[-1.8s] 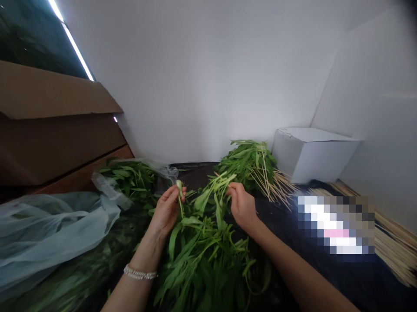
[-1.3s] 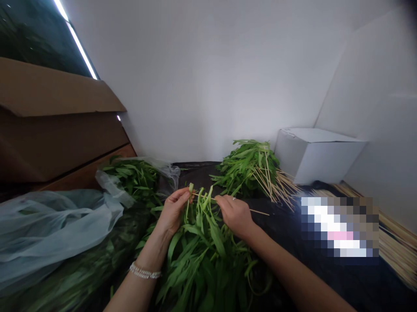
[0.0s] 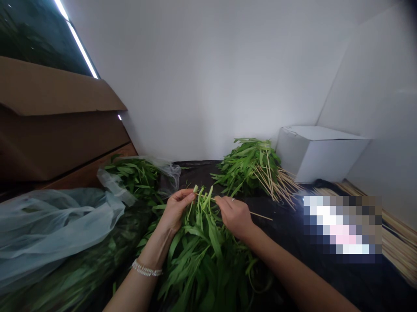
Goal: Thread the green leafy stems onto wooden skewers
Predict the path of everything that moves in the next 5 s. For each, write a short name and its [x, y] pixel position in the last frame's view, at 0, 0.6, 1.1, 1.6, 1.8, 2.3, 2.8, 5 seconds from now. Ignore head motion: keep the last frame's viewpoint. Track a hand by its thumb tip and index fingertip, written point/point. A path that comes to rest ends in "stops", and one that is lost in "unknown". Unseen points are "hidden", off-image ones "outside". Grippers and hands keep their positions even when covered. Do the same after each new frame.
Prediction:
wooden skewer with leafy stems: [229, 205] [230, 206] [229, 207] [199, 187] [203, 181] [263, 167] [263, 174] hidden
green leafy stem: [191, 208] [191, 208] [194, 208] [175, 199] [178, 197] hidden hidden hidden
left hand: [197, 195]/[194, 193] [198, 196]/[195, 194] [202, 198]/[202, 195] [178, 183]/[182, 187] [184, 189]/[183, 183] [191, 191]/[196, 185] [196, 194]/[200, 191] [206, 202]/[209, 198]
right hand: [222, 204]/[215, 199] [221, 206]/[214, 201] [219, 206]/[213, 201] [231, 193]/[225, 187] [237, 186]/[232, 184] [270, 174]/[267, 175] [277, 170]/[280, 165] [367, 190]/[368, 199]

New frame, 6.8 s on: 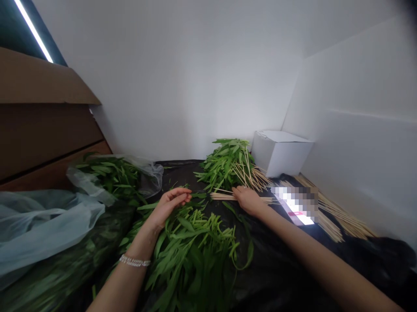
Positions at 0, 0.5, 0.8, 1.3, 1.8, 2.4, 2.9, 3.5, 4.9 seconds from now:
green leafy stem: hidden hidden [192, 214] [184, 203] [185, 199] [179, 199] [180, 200] [180, 200] [188, 202]
left hand: [188, 195]/[191, 192] [189, 196]/[190, 196] [198, 204]/[191, 212] [188, 192]/[187, 192] [181, 188]/[181, 185] [182, 190]/[182, 188] [183, 191]/[183, 189] [184, 191]/[184, 190] [196, 195]/[197, 199]
right hand: [235, 195]/[234, 194] [210, 198]/[208, 194] [212, 198]/[211, 196] [215, 195]/[212, 189] [214, 198]/[207, 192] [214, 200]/[205, 194] [213, 201]/[204, 195] [212, 202]/[204, 195] [209, 204]/[203, 201]

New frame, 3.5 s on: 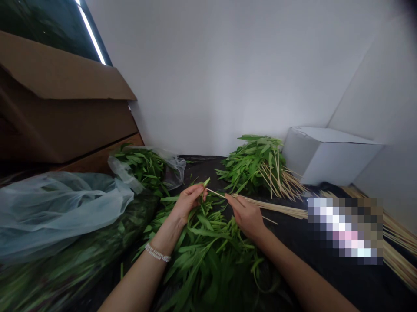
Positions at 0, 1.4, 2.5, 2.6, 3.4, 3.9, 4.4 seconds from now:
wooden skewer: [239, 205] [240, 210] [254, 192] [255, 191] [241, 203] stops
green leafy stem: [201, 197] [209, 201] [240, 184] [240, 184] [219, 200] stops
green leafy stem: hidden hidden [214, 212] [206, 202] [203, 193] stops
left hand: [205, 188]/[205, 187] [217, 195]/[217, 199] [221, 211]/[220, 212] [216, 198]/[212, 199] [207, 187]/[208, 183] [210, 190]/[210, 185] [208, 187]/[210, 186]
right hand: [234, 204]/[225, 196] [230, 206]/[224, 201] [254, 191]/[249, 186] [254, 190]/[250, 186] [236, 203]/[227, 196] stops

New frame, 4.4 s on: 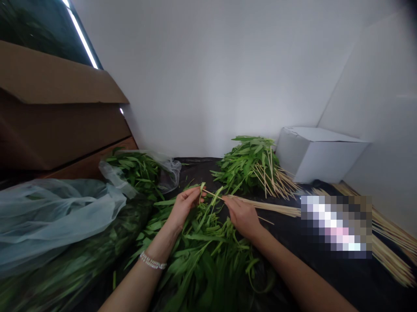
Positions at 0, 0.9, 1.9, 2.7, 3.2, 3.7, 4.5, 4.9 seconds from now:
wooden skewer: [237, 205] [237, 206] [234, 210] [239, 195] [239, 198] [239, 199] [234, 204] [235, 206]
green leafy stem: [212, 202] [212, 203] [212, 205] [223, 198] [223, 198] [222, 198] [214, 204] [213, 206]
green leafy stem: [199, 198] [198, 199] [207, 206] [220, 194] [219, 194] [218, 195] [210, 203] [210, 205]
green leafy stem: hidden hidden hidden hidden [197, 217] [197, 205] [195, 198] [196, 199]
left hand: [202, 190]/[205, 189] [203, 192]/[203, 191] [212, 201]/[212, 201] [207, 212]/[205, 215] [197, 220]/[196, 221] [199, 194]/[199, 199] [195, 188]/[195, 183] [201, 194]/[201, 184]
right hand: [229, 205]/[221, 198] [231, 206]/[221, 199] [228, 209]/[218, 201] [238, 196]/[232, 192] [236, 198]/[231, 193] [235, 198]/[229, 194] [228, 203]/[222, 199] [227, 206]/[221, 199]

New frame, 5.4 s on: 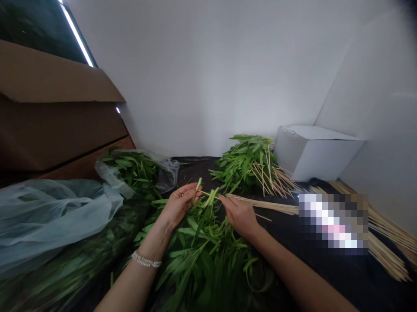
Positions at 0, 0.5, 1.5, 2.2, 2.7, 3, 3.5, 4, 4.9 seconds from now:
wooden skewer: [234, 205] [234, 205] [234, 205] [234, 206] [234, 204] [241, 192] [239, 193] [238, 195] [234, 203]
green leafy stem: [212, 204] [211, 203] [211, 203] [211, 203] [212, 202] [229, 192] [225, 191] [223, 192] [213, 200]
green leafy stem: [207, 203] [207, 203] [207, 202] [207, 203] [209, 201] [226, 188] [222, 188] [220, 190] [209, 200]
green leafy stem: [194, 197] [194, 197] [194, 197] [196, 198] [204, 199] [223, 185] [219, 185] [217, 187] [206, 197]
green leafy stem: hidden hidden hidden hidden hidden hidden [195, 211] [184, 192] [195, 196]
left hand: [198, 191]/[198, 185] [199, 192]/[199, 186] [199, 192]/[198, 188] [201, 193]/[200, 192] [206, 197]/[207, 196] [204, 202]/[205, 205] [203, 207]/[202, 206] [184, 181]/[185, 179] [199, 192]/[199, 187]
right hand: [228, 205]/[219, 196] [228, 204]/[219, 195] [228, 205]/[219, 196] [228, 206]/[218, 197] [229, 203]/[220, 195] [240, 192]/[235, 187] [237, 194]/[232, 188] [236, 196]/[230, 189] [229, 203]/[221, 194]

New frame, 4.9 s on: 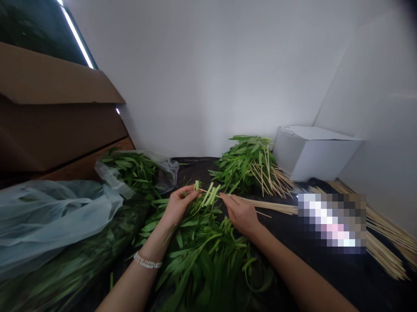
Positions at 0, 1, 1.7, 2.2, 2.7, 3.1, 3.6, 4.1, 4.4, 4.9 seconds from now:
wooden skewer: [233, 203] [233, 203] [233, 205] [232, 203] [215, 182] [233, 163] [254, 157] [265, 157] [225, 156] [210, 177]
green leafy stem: [212, 200] [212, 201] [212, 202] [212, 201] [192, 180] hidden hidden hidden hidden hidden
green leafy stem: [208, 200] [208, 201] [209, 202] [209, 200] [188, 180] hidden hidden hidden hidden hidden
green leafy stem: [205, 198] [205, 198] [205, 199] [206, 197] [185, 179] hidden hidden hidden hidden hidden
green leafy stem: [194, 197] [195, 198] [196, 199] [199, 197] [181, 180] hidden hidden hidden hidden hidden
left hand: [198, 192]/[198, 188] [200, 193]/[197, 192] [202, 195]/[199, 195] [210, 201]/[205, 193] [192, 186]/[189, 183] [215, 222]/[215, 209] [215, 226]/[215, 213] stops
right hand: [228, 203]/[220, 194] [228, 204]/[219, 195] [228, 205]/[219, 196] [228, 204]/[219, 195] [238, 192]/[233, 187] [243, 182]/[240, 185] [256, 171]/[254, 171] [268, 170]/[265, 168] [231, 173]/[229, 172] [212, 181]/[211, 180]

